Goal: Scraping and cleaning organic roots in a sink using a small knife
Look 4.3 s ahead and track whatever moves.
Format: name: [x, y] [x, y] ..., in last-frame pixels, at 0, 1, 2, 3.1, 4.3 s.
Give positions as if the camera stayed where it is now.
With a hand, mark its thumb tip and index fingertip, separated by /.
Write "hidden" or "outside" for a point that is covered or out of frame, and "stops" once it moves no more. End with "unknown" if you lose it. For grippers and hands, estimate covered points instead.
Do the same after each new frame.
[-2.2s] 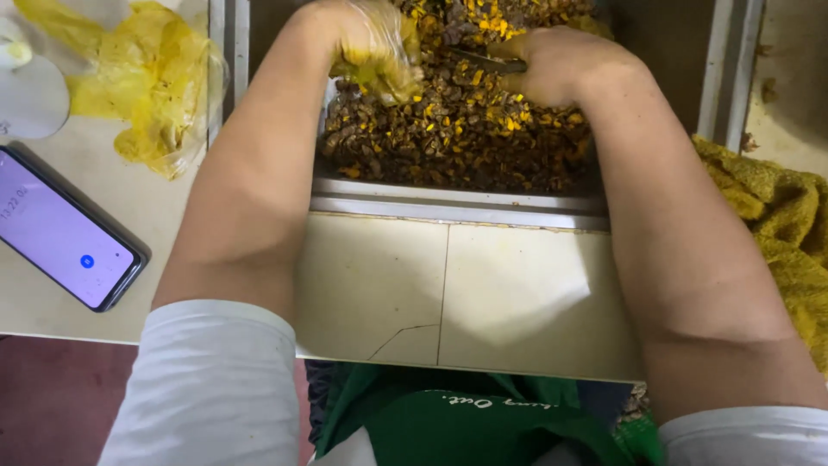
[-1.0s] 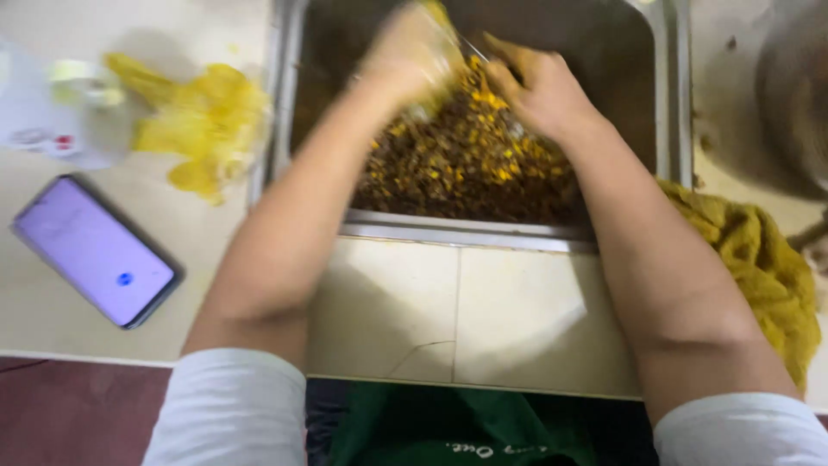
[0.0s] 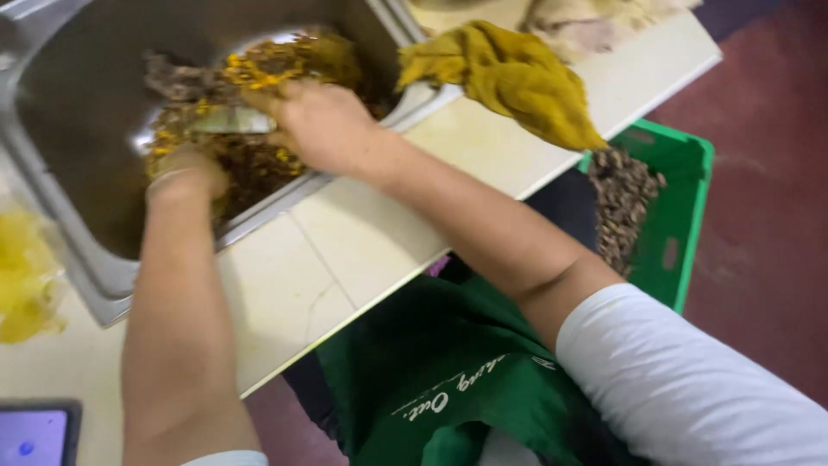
small knife: [256, 123] [264, 105] [268, 125] [213, 109] [200, 92]
left hand: [216, 188]/[208, 173] [229, 192]/[235, 183] [254, 187]/[261, 186] [199, 96]/[188, 69] [217, 101]/[205, 87]
right hand: [266, 146]/[242, 93] [278, 123]/[271, 92] [283, 140]/[272, 110] [227, 115]/[203, 50] [223, 104]/[196, 64]

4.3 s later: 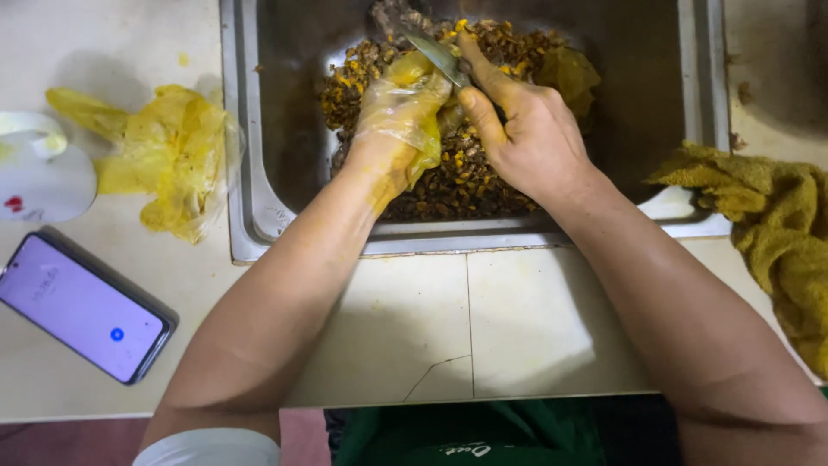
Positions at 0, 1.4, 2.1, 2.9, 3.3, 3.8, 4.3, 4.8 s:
small knife: [453, 70] [455, 76] [470, 53] [460, 77] [460, 67] [454, 77] [455, 70] [478, 65]
small turmeric root piece: [452, 54] [459, 50] [468, 65] [457, 48] [455, 51] [448, 44] [454, 46] [447, 52]
left hand: [451, 76]/[445, 54] [460, 73]/[460, 40] [464, 74]/[467, 39] [452, 54]/[448, 32] [455, 70]/[446, 33] [443, 44]/[439, 21] [445, 57]/[430, 21] [444, 52]/[446, 28]
right hand: [469, 96]/[467, 36] [468, 99]/[487, 18] [486, 85]/[482, 29] [468, 98]/[484, 19] [471, 91]/[474, 27] [467, 100]/[467, 34] [470, 94]/[473, 30] [481, 78]/[490, 12]

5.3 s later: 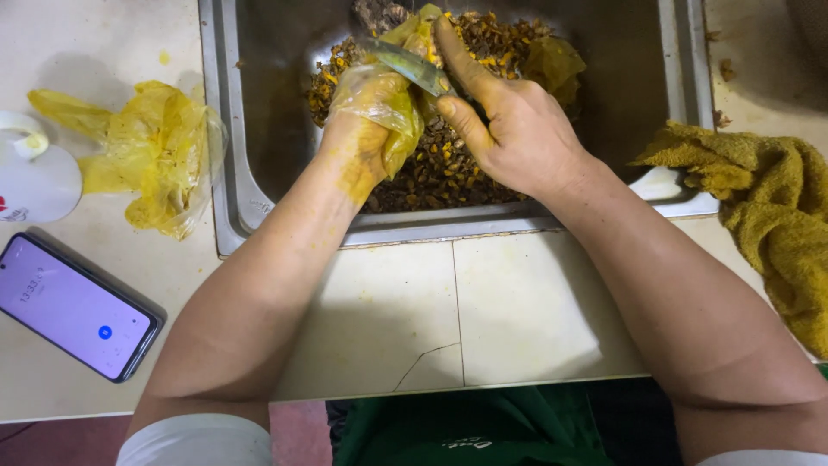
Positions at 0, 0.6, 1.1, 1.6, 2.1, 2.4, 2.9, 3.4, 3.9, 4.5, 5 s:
small knife: [433, 80] [433, 74] [438, 73] [443, 54] [477, 39] [441, 70] [437, 57] [430, 73] [471, 36] [436, 77] [435, 80]
small turmeric root piece: [431, 47] [438, 45] [442, 49] [446, 67] [440, 50] [429, 41] [432, 42] [434, 43] [467, 76] [431, 42] [428, 42]
left hand: [425, 56]/[423, 48] [432, 62]/[431, 41] [439, 54]/[437, 38] [437, 66]/[437, 43] [432, 48]/[436, 25] [423, 46]/[426, 47] [431, 57]/[427, 43] [427, 59]/[427, 32] [459, 73]/[465, 47] [424, 50]/[422, 44] [427, 53]/[423, 35]
right hand: [444, 102]/[446, 24] [443, 97]/[455, 6] [448, 90]/[459, 4] [461, 82]/[455, 27] [483, 43]/[487, 83] [449, 88]/[463, 32] [451, 86]/[446, 23] [446, 93]/[452, 11] [480, 52]/[472, 8] [447, 93]/[449, 18] [446, 98]/[447, 22]

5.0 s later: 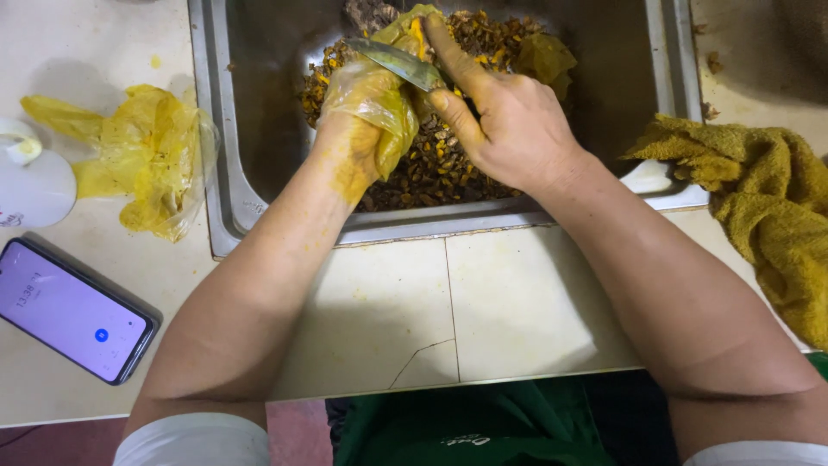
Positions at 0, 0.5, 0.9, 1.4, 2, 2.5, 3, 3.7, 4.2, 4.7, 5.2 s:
small knife: [424, 76] [463, 31] [428, 65] [439, 50] [459, 35] [430, 72] [428, 64] [427, 63] [429, 52] [452, 27] [417, 71]
small turmeric root piece: [418, 39] [453, 70] [429, 39] [444, 50] [437, 48] [422, 43] [424, 43] [426, 42] [435, 62] [422, 51] [422, 45]
left hand: [417, 50]/[413, 32] [449, 70]/[449, 44] [426, 56]/[423, 25] [444, 63]/[448, 52] [431, 45]/[440, 42] [417, 50]/[421, 44] [421, 57]/[420, 48] [421, 46]/[418, 33] [431, 55]/[427, 42] [418, 44]/[427, 21] [418, 41]/[422, 23]
right hand: [435, 94]/[435, 18] [464, 47]/[463, 1] [441, 81]/outside [449, 66]/[446, 6] [472, 48]/outside [443, 88]/[437, 16] [439, 90]/[432, 26] [440, 89]/[434, 23] [446, 78]/[438, 18] [466, 49]/[456, 31] [433, 91]/[446, 3]

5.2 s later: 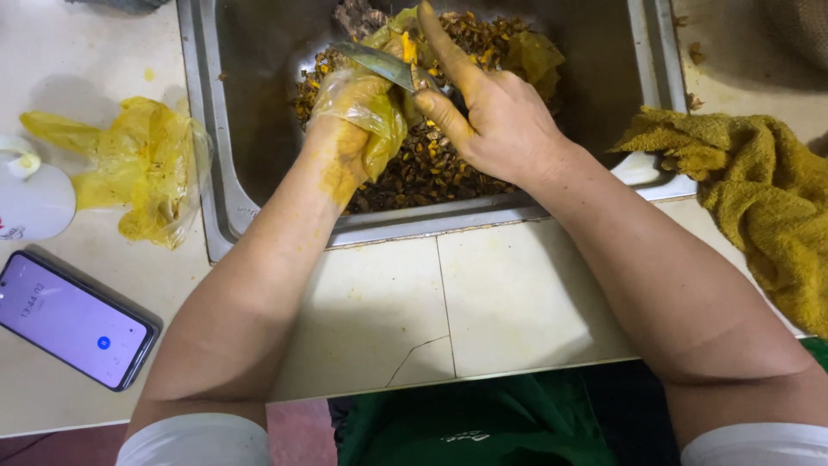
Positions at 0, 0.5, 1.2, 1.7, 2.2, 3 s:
small knife: [404, 75] [426, 30] [409, 63] [465, 24] [470, 19] [423, 51]
small turmeric root piece: [409, 49] [413, 50] [419, 52] [456, 83] [416, 51] [432, 44]
left hand: [405, 46]/[408, 28] [436, 79]/[440, 68] [418, 63]/[412, 35] [450, 82]/[462, 57] [416, 51]/[415, 13] [413, 66]/[413, 28]
right hand: [420, 94]/[429, 8] [440, 62]/[443, 2] [428, 82]/[428, 8] [468, 30]/[442, 50] [467, 30]/[449, 54] [431, 70]/[432, 2]

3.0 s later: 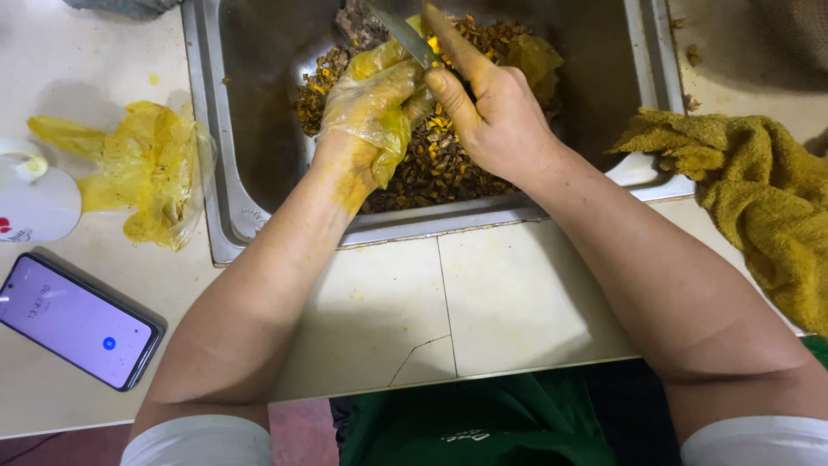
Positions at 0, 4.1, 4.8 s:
small knife: [423, 54] [418, 80] [417, 68]
small turmeric root piece: [432, 48] hidden [419, 65]
left hand: [414, 69]/[413, 32] [388, 34]/[370, 33] [411, 56]/[406, 22]
right hand: [431, 73]/[432, 7] [432, 99]/[425, 52] [430, 85]/[425, 34]

